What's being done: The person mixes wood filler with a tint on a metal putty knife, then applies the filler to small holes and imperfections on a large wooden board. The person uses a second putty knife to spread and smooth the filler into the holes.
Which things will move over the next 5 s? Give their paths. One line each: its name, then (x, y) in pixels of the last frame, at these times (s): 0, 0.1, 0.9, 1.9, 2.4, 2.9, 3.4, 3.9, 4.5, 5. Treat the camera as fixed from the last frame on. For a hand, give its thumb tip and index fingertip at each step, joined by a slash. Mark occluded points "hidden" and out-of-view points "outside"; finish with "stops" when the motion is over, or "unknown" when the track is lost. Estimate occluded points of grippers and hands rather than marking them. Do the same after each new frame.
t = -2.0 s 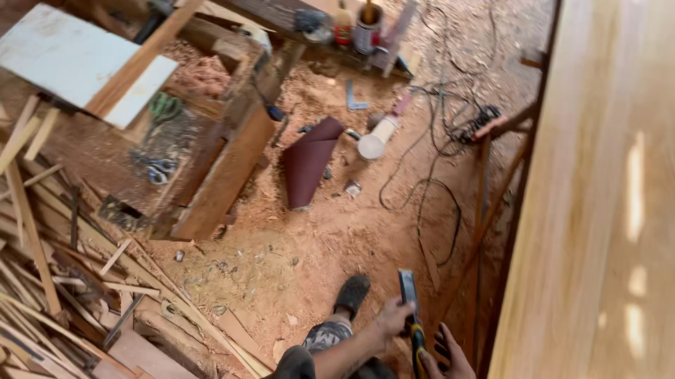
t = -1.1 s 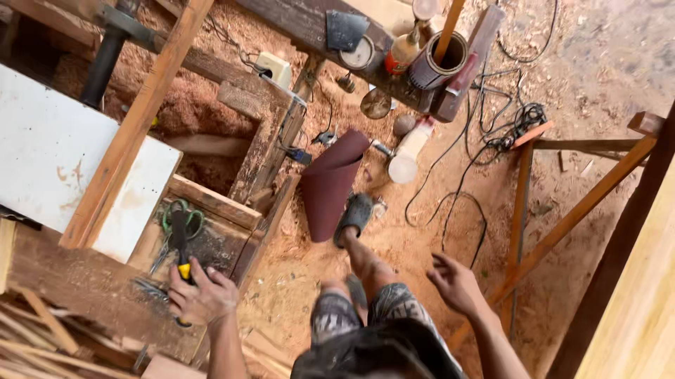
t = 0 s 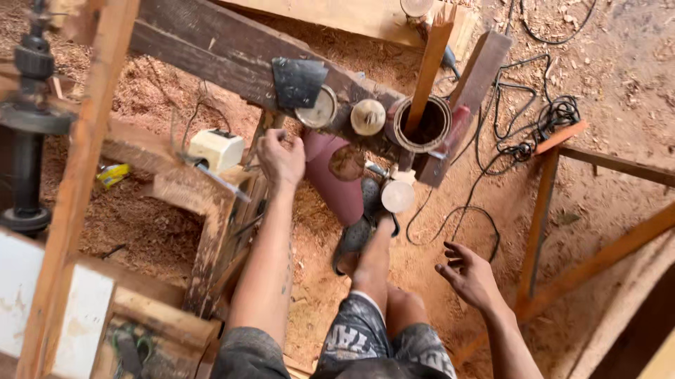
larger dark metal putty knife: (296, 82) (296, 82) (273, 153) (518, 159) outside outside outside outside outside outside
smaller dark metal putty knife: (304, 83) (304, 83) (280, 151) hidden hidden outside outside outside stops
open can of wood filler: (419, 123) (419, 123) (444, 117) outside outside stops
flat wooden stirring stick: (430, 68) (430, 68) hidden outside outside outside outside outside outside outside
left hand: (303, 130)/(285, 129) (306, 88)/(271, 100) (276, 170)/(258, 154) (514, 138)/(481, 137) outside outside outside outside outside outside
right hand: (436, 262)/(446, 239) (436, 243)/(447, 222) (435, 155)/(485, 94) outside outside outside outside outside outside outside

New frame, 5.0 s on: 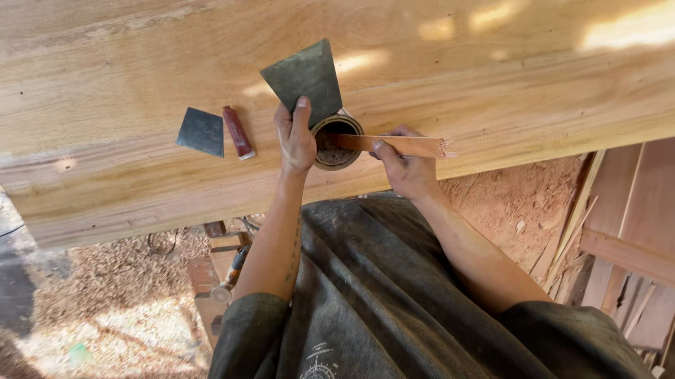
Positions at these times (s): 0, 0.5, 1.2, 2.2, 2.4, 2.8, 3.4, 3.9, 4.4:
larger dark metal putty knife: (305, 82) (277, 88) (253, 89) (246, 102) (226, 103) (234, 119) (273, 121) (318, 129) (331, 147)
flat wooden stirring stick: (390, 145) (380, 156) (410, 133) (355, 135) (369, 140) (376, 140) (400, 119) (448, 120) (429, 136)
left hand: (302, 92)/(312, 95) (279, 101)/(289, 89) (249, 86)/(253, 69) (255, 97)/(235, 87) (239, 117)/(212, 108) (208, 127)/(195, 107) (255, 132)/(227, 94) (275, 137)/(291, 93) (272, 146)/(293, 92)
right hand: (378, 143)/(382, 143) (381, 158)/(382, 152) (475, 136)/(496, 121) (369, 156)/(370, 127) (382, 159)/(386, 135) (390, 161)/(397, 139) (418, 146)/(427, 114) (458, 143)/(480, 107) (450, 134)/(443, 129)

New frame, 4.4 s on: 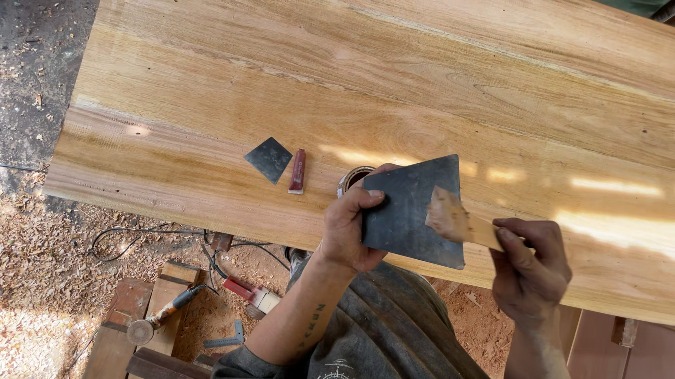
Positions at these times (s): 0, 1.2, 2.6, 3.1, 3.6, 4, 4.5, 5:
larger dark metal putty knife: (415, 212) (381, 199) (385, 203) (323, 176) (347, 194) (349, 196) (344, 194) (344, 194)
flat wooden stirring stick: (481, 231) (470, 243) (477, 253) (429, 234) (393, 193) (418, 190) stops
small red tube of tint: (297, 172) (297, 172) (297, 172) (297, 172) (297, 172) (297, 172) (285, 170) (186, 264)
left hand: (375, 194)/(401, 168) (358, 187)/(379, 179) (373, 192)/(392, 186) (308, 181)/(318, 158) (334, 201)/(337, 185) (332, 198)/(334, 197) (291, 165)/(279, 162) (189, 257)/(192, 245)
right hand: (490, 236)/(495, 228) (520, 283)/(495, 247) (532, 291)/(516, 262) (449, 256)/(447, 237) (391, 181)/(396, 159) (406, 204)/(414, 182) (321, 213)/(320, 195) (228, 207)/(244, 165)

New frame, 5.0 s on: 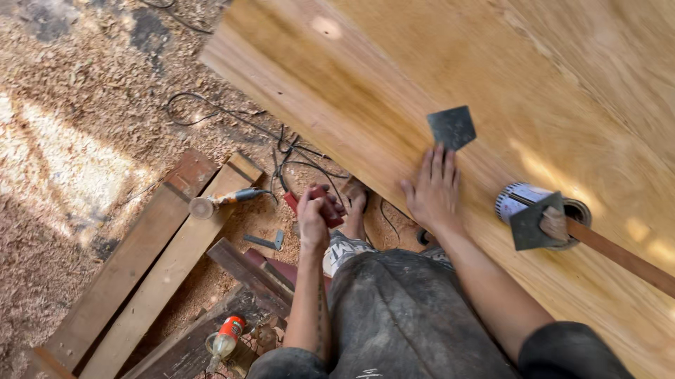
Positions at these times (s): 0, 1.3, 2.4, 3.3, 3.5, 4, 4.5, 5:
smaller dark metal putty knife: (451, 127) (404, 178) (402, 180) (439, 228) stops
small red tube of tint: (327, 207) (390, 231) (373, 254) (458, 195) (466, 203) (462, 207) (479, 230) (422, 213)
left hand: (323, 196)/(328, 183) (384, 230)/(399, 216) (368, 257)/(367, 200) (421, 218)/(427, 217) (427, 214)/(433, 211) (455, 217)/(454, 204) (462, 220)/(469, 216) (417, 186)/(431, 182)
right hand: (392, 168)/(429, 128) (376, 188)/(425, 146) (380, 196)/(419, 144) (445, 198)/(442, 189) (444, 214)/(442, 204) (447, 215)/(434, 208) (481, 214)/(480, 204) (441, 210)/(448, 195)

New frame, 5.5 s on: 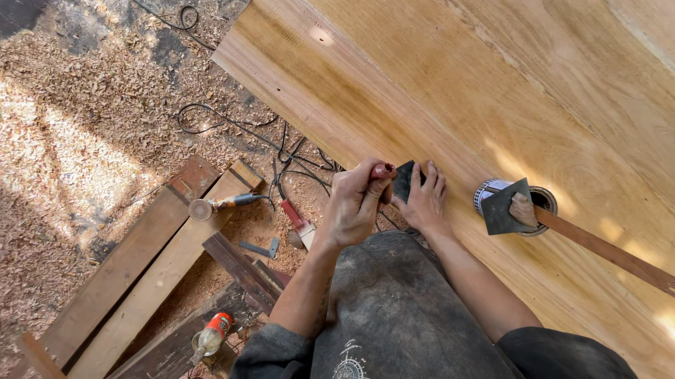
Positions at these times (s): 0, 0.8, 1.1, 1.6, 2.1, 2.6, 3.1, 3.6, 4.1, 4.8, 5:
smaller dark metal putty knife: (406, 181) (393, 178) (390, 179) (402, 192) (408, 205) (518, 272) (538, 289) (521, 288) (508, 289) (583, 334) (579, 330)
small red tube of tint: (381, 173) (402, 187) (416, 198) (419, 214) (439, 212) (468, 229) (501, 249) (495, 250) (492, 241) (419, 165) (414, 166)
left hand: (390, 174)/(390, 176) (405, 184)/(405, 189) (421, 195)/(420, 195) (422, 210)/(420, 214) (440, 211)/(438, 209) (462, 229)/(463, 222) (488, 247)/(495, 242) (472, 242)/(475, 241) (477, 238)/(481, 235) (427, 161)/(416, 159) (422, 165)/(422, 159)
right hand: (383, 193)/(413, 149) (379, 187)/(398, 162) (376, 192)/(391, 153) (384, 207)/(400, 182) (397, 203)/(411, 197) (512, 264)/(547, 231) (530, 286)/(565, 253) (512, 283)/(543, 258) (515, 288)/(533, 257) (596, 335)/(620, 329) (593, 341)/(617, 335)

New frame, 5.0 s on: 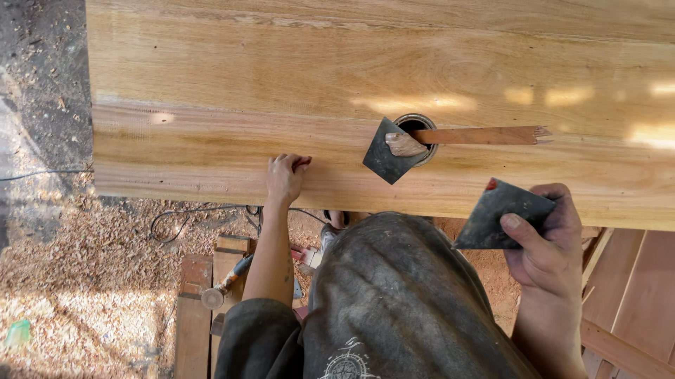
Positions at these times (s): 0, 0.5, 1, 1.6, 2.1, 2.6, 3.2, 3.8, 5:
larger dark metal putty knife: (392, 151) (392, 150) (370, 174) (388, 186) (375, 191) (376, 198) (377, 190) (365, 184) (370, 187)
smaller dark metal putty knife: (502, 216) (540, 208) (546, 195) (443, 198) (451, 190) (439, 210) (446, 219) (474, 187) (460, 187)
small red tube of tint: (301, 163) (283, 169) stops
left hand: (311, 156)/(309, 151) (369, 158)/(366, 158) (348, 171)/(343, 162) (356, 185)/(358, 159) (342, 188)/(343, 164) (345, 199)/(343, 179) (346, 196)/(338, 175) (334, 189)/(330, 158) (349, 192)/(346, 162)
right hand: (511, 220)/(531, 200) (559, 213)/(565, 197) (630, 184)/(573, 177) (451, 237)/(442, 205) (468, 226)/(452, 198) (445, 243)/(442, 226) (442, 228)/(439, 210) (480, 169)/(479, 173) (443, 183)/(448, 148)

